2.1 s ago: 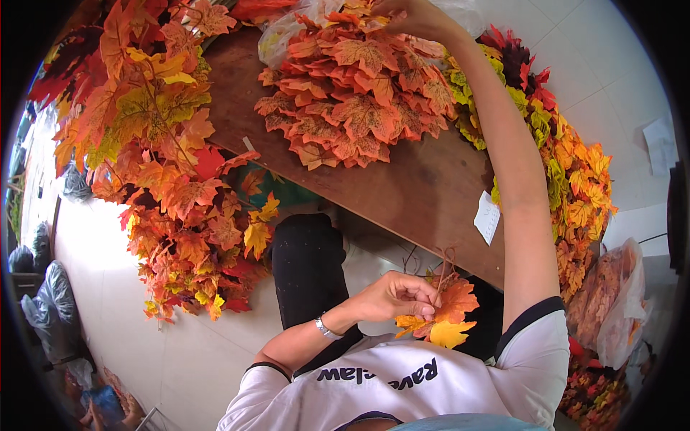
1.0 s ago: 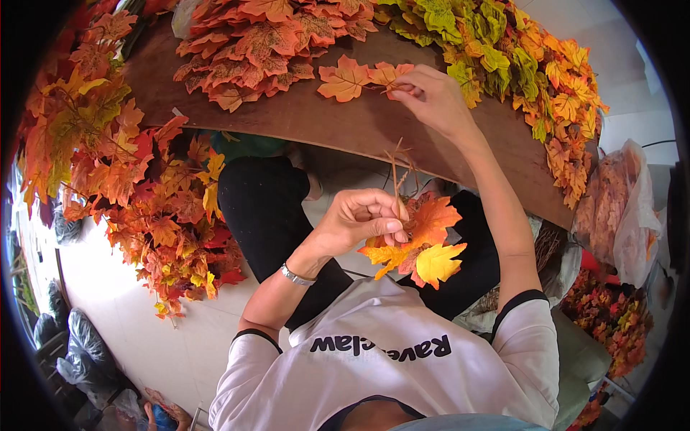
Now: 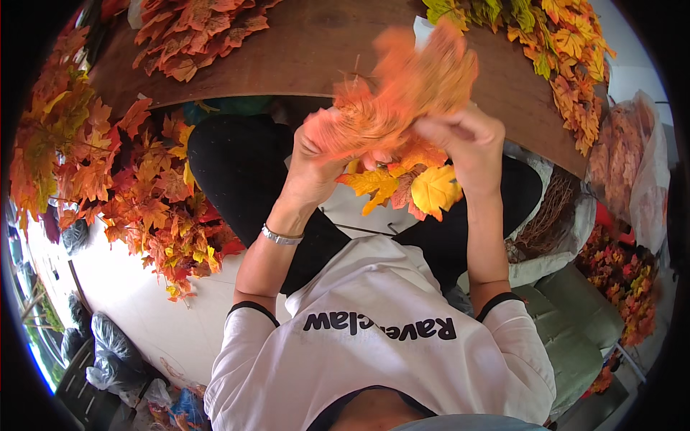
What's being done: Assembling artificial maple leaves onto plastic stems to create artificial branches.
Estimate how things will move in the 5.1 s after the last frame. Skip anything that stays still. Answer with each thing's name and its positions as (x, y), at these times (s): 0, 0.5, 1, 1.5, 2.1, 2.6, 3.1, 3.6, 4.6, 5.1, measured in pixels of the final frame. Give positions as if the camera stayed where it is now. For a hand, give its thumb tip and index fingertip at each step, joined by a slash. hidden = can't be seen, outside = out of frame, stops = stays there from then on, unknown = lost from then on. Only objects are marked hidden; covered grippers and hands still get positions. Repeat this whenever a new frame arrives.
brown plastic stem with maple leaves: (394, 172) (384, 185) (399, 163) (385, 159) (404, 156) (406, 156) (408, 157) (410, 157) (395, 158) (389, 158)
orange speckled maple leaf sprig: (399, 92) (373, 88) (569, 131) (582, 270) (588, 270) (528, 202) (515, 203) (571, 2) (396, 50) (389, 46)
left hand: (366, 140)/(368, 125) (367, 132)/(371, 120) (364, 132)/(367, 128) (362, 136)/(361, 133) (360, 139)/(359, 140) (344, 138)/(349, 135) (354, 91)/(361, 87) (370, 126)/(377, 123) (380, 110)/(377, 104) (375, 113)/(372, 107)
right hand: (418, 131)/(416, 119) (411, 120)/(395, 123) (544, 125)/(533, 114) (587, 299)/(654, 232) (616, 187)/(649, 136) (608, 125)/(626, 77) unknown

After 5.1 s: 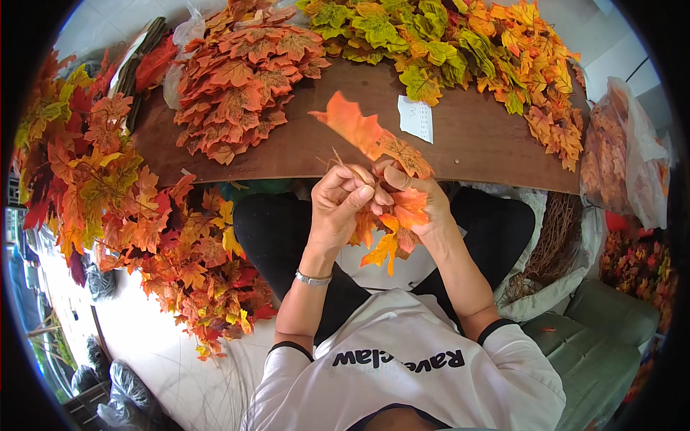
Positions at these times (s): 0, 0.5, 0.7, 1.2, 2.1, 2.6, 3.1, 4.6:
brown plastic stem with maple leaves: (383, 218) (378, 219) (378, 220) (374, 221) (371, 224) (370, 230) (380, 239) (372, 219)
orange speckled maple leaf sprig: (372, 136) (388, 136) (386, 133) (379, 138) (377, 164) (372, 177) (384, 180) (383, 167)
left hand: (369, 187)/(367, 183) (365, 189)/(363, 187) (366, 189)/(364, 189) (368, 189)/(365, 186) (355, 182)/(358, 178) (348, 177)/(345, 163) (372, 196)/(372, 189) (368, 165)/(368, 159)
right hand: (396, 169)/(383, 169) (394, 168)/(380, 173) (398, 163)/(381, 168) (388, 173)/(380, 178) (385, 188)/(373, 190) (382, 198)/(370, 198) (400, 212)/(384, 213) (395, 190)/(383, 189)

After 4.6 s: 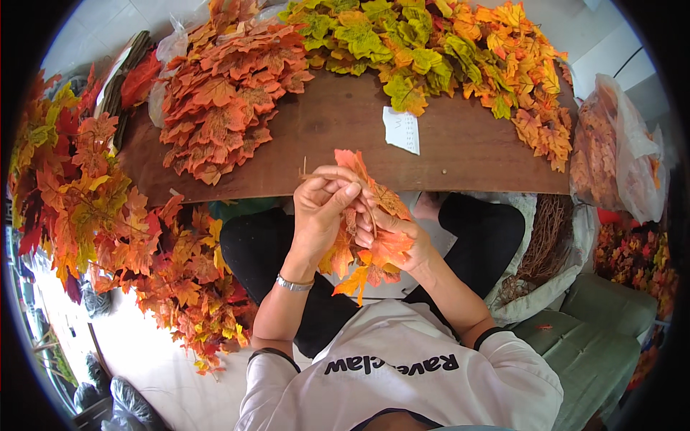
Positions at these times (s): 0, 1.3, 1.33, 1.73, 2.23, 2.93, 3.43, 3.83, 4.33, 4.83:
brown plastic stem with maple leaves: (359, 239) (350, 197) (348, 195) (349, 197) (346, 200) (357, 212) (357, 220) stops
orange speckled maple leaf sprig: (369, 185) (368, 184) (366, 182) (369, 180) (367, 187) (374, 220) (370, 236) stops
red maple leaf sprig: hidden outside outside outside outside (340, 127) (356, 112) (356, 114) (359, 115) (366, 120)
right hand: (381, 209)/(369, 207) outside outside outside outside (381, 157)/(374, 169) (375, 165)/(361, 175) (377, 164)/(366, 181) (377, 167)/(363, 181) (373, 178)/(369, 190)

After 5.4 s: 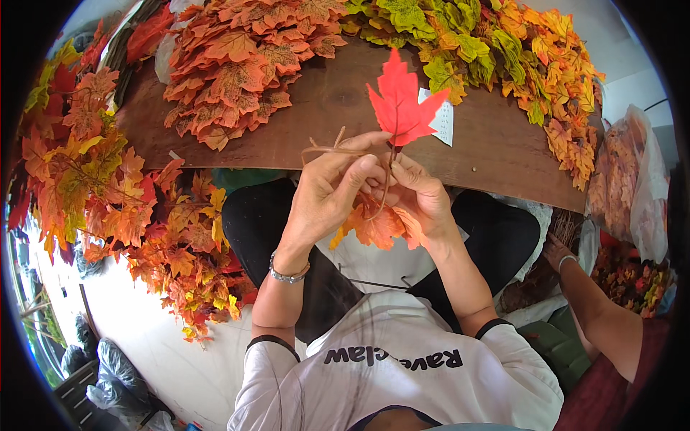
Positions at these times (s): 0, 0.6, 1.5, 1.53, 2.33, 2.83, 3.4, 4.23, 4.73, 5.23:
brown plastic stem with maple leaves: (377, 207) (371, 227) (386, 229) (384, 230) (394, 230) (391, 226) stops
orange speckled maple leaf sprig: (383, 226) (397, 259) (397, 265) (396, 266) (403, 264) (397, 258) (388, 263) (389, 262) (399, 264) (395, 259)
red maple leaf sprig: (401, 105) (381, 131) (396, 156) (396, 156) (400, 157) (386, 141) (368, 142) (372, 148) (375, 151) hidden
yellow-green maple leaf sprig: hidden hidden (465, 63) (463, 63) (509, 102) (476, 148) (387, 133) (387, 142) (391, 135) (385, 151)
left hand: (372, 158)/(381, 176) (365, 162)/(370, 157) (379, 187)/(372, 176) (380, 186)/(373, 177) (388, 185)/(384, 182) (384, 175)/(379, 172) (383, 172)/(380, 167) (387, 176)/(387, 169) (374, 173)/(368, 167) (354, 165)/(356, 154)
right hand: (401, 161)/(387, 165) (391, 193)/(367, 198) (463, 69)/(465, 76) (466, 70)/(466, 76) (521, 87)/(518, 86) (492, 149)/(480, 139) (411, 151)/(393, 156) (416, 156)/(401, 167) (404, 163)/(393, 177) (397, 171)/(389, 168)

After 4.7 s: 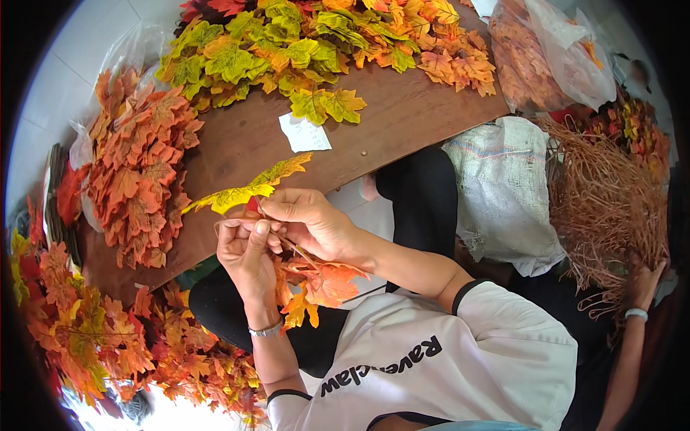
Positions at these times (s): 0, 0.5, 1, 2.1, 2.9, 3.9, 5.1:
brown plastic stem with maple leaves: (300, 256) (304, 252) (318, 256) (301, 262) (306, 250) (337, 290) (353, 268)
orange speckled maple leaf sprig: (329, 280) (333, 274) (340, 277) (326, 297) (342, 280) (384, 310) (389, 276)
red maple leaf sprig: (252, 204) hidden hidden (279, 255) (299, 215) (335, 266) (338, 243)
yellow-green maple leaf sprig: (250, 186) (257, 200) (293, 191) (331, 227) (333, 245) (341, 280) (342, 249)
white woven sack of brown stems: (505, 194) (505, 194) (505, 194) (505, 194) (505, 194) (492, 188) (475, 200)
left hand: (262, 221)/(255, 219) (249, 222)/(249, 212) (286, 217)/(287, 206) (246, 212)/(263, 193) (256, 236)/(266, 219) (292, 236)/(288, 228) (298, 217)/(294, 211)
right hand: (273, 201)/(274, 217) (274, 210)/(271, 210) (307, 213)/(290, 202) (318, 214)/(312, 217) (342, 242)/(338, 237) (503, 196)/(513, 189) (523, 310)/(524, 307)

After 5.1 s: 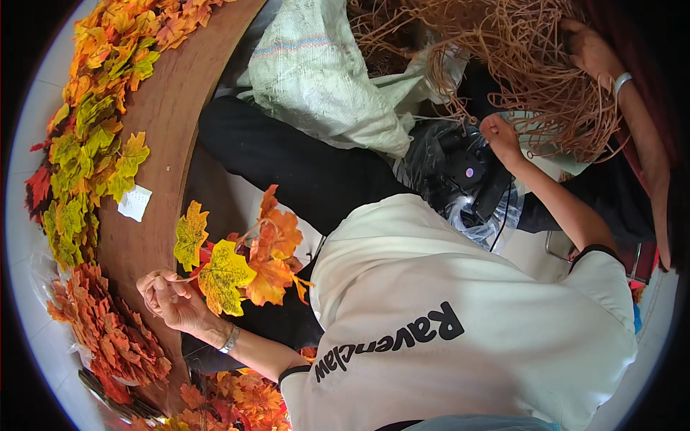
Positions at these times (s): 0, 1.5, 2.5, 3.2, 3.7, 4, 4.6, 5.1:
brown plastic stem with maple leaves: (237, 264) (226, 277) (217, 278) (212, 258) (203, 252) (189, 281) (190, 320) (192, 327)
orange speckled maple leaf sprig: (276, 237) (269, 251) (255, 258) (245, 229) hidden hidden hidden hidden
red maple leaf sprig: (205, 261) (206, 284) (203, 286) (199, 269) (193, 267) (182, 294) (184, 341) (189, 339)
yellow-green maple leaf sprig: (212, 261) (221, 267) (216, 266) (211, 248) (205, 239) (186, 262) (188, 311) (183, 313)
white woven sack of brown stems: (329, 75) (329, 75) (329, 65) (333, 62) (331, 56) (242, 118) stops
left hand: (157, 282)/(154, 279) (168, 279)/(165, 276) (173, 279)/(169, 278) (172, 263)/(169, 262) (168, 253)/(165, 252) (151, 275)/(148, 271) (144, 325)/(141, 319) (147, 333)/(146, 328)
right hand: (481, 129)/(480, 125) (298, 175)/(283, 179) (284, 127)/(273, 115) (281, 19)/(282, 13) (264, 58)/(254, 53) (273, 59)/(279, 52) (199, 300)/(181, 298) (193, 306)/(163, 305)

